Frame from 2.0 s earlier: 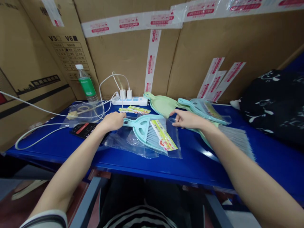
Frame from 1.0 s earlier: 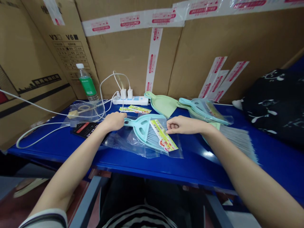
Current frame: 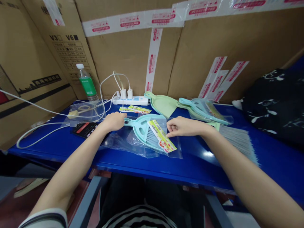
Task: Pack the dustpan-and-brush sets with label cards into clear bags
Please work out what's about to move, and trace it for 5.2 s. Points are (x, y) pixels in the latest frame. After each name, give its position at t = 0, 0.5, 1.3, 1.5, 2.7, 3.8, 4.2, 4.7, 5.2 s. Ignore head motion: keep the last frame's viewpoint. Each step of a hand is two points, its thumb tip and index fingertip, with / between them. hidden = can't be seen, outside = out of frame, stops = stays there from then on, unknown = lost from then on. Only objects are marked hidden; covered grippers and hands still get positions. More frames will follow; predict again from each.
yellow label card: (162, 136) (162, 136) (161, 134) (161, 133) (158, 132) (156, 131) (156, 133) (157, 133) (159, 135)
left hand: (121, 119)/(124, 121) (122, 119)/(123, 121) (122, 120)/(124, 120) (121, 120)/(124, 121) (121, 121)/(123, 121) (121, 120)/(124, 120) (122, 117)/(124, 117) (124, 115)/(124, 112) (131, 121)/(133, 124)
right hand: (165, 137)/(174, 135) (163, 135)/(172, 131) (161, 132)/(171, 130) (157, 128)/(166, 130) (158, 132)/(158, 125) (165, 120)/(162, 120) (172, 122)/(168, 126) (169, 118)/(164, 122) (177, 126)/(174, 129)

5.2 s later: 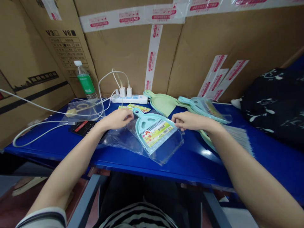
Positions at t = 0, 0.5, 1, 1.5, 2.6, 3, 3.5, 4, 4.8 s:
light blue dustpan-and-brush set in a clear bag: (152, 129) (153, 129) (152, 129) (153, 126) (151, 121) stops
yellow label card: (158, 134) (158, 135) (155, 135) (155, 132) (153, 128) stops
left hand: (130, 119)/(132, 122) (132, 121)/(136, 119) (136, 121)/(136, 119) (137, 119)/(138, 112) (138, 135)/(139, 137) (138, 136)/(142, 138) (137, 136)/(139, 138) (136, 135)/(139, 138) (135, 136)/(139, 138)
right hand: (177, 125)/(173, 128) (171, 125)/(168, 128) (177, 141)/(163, 125) (178, 139)/(163, 124) (168, 136)/(166, 136) (169, 134)/(168, 138) (172, 137)/(167, 139) stops

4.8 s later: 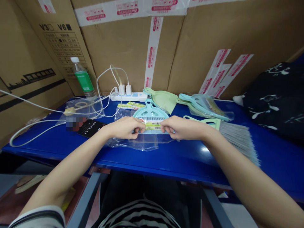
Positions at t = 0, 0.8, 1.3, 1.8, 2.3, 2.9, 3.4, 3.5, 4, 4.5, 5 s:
left hand: (134, 134)/(138, 137) (133, 133)/(141, 134) (133, 132)/(142, 135) (138, 130)/(141, 135) (136, 131)/(138, 131) (135, 131)/(137, 132) (135, 132)/(137, 133) (134, 132)/(137, 133) (134, 132)/(136, 134) (135, 134)/(137, 135) (142, 151)/(138, 138)
right hand: (175, 134)/(165, 136) (166, 133)/(162, 133) (165, 131)/(159, 133) (158, 130)/(160, 130) (159, 132)/(164, 122) (162, 133)/(164, 123) (164, 135)/(165, 124) (163, 135)/(164, 124) (164, 136)/(164, 124) (165, 140)/(166, 127) (165, 138)/(166, 130)

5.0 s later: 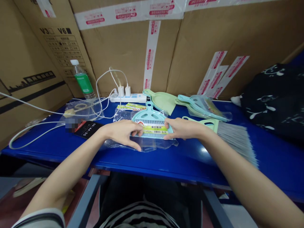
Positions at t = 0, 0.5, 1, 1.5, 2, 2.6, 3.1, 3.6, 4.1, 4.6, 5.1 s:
left hand: (141, 152)/(137, 139) (141, 150)/(138, 141) (139, 148)/(140, 146) (140, 129)/(139, 133) (143, 136)/(138, 137) (141, 132)/(137, 137) (138, 133)/(137, 137) (138, 136)/(137, 138) stops
right hand: (164, 139)/(165, 131) (164, 140)/(163, 132) (158, 136)/(165, 137) (160, 136)/(146, 134) (152, 137)/(147, 131) (163, 137)/(160, 138) (163, 135)/(163, 137) stops

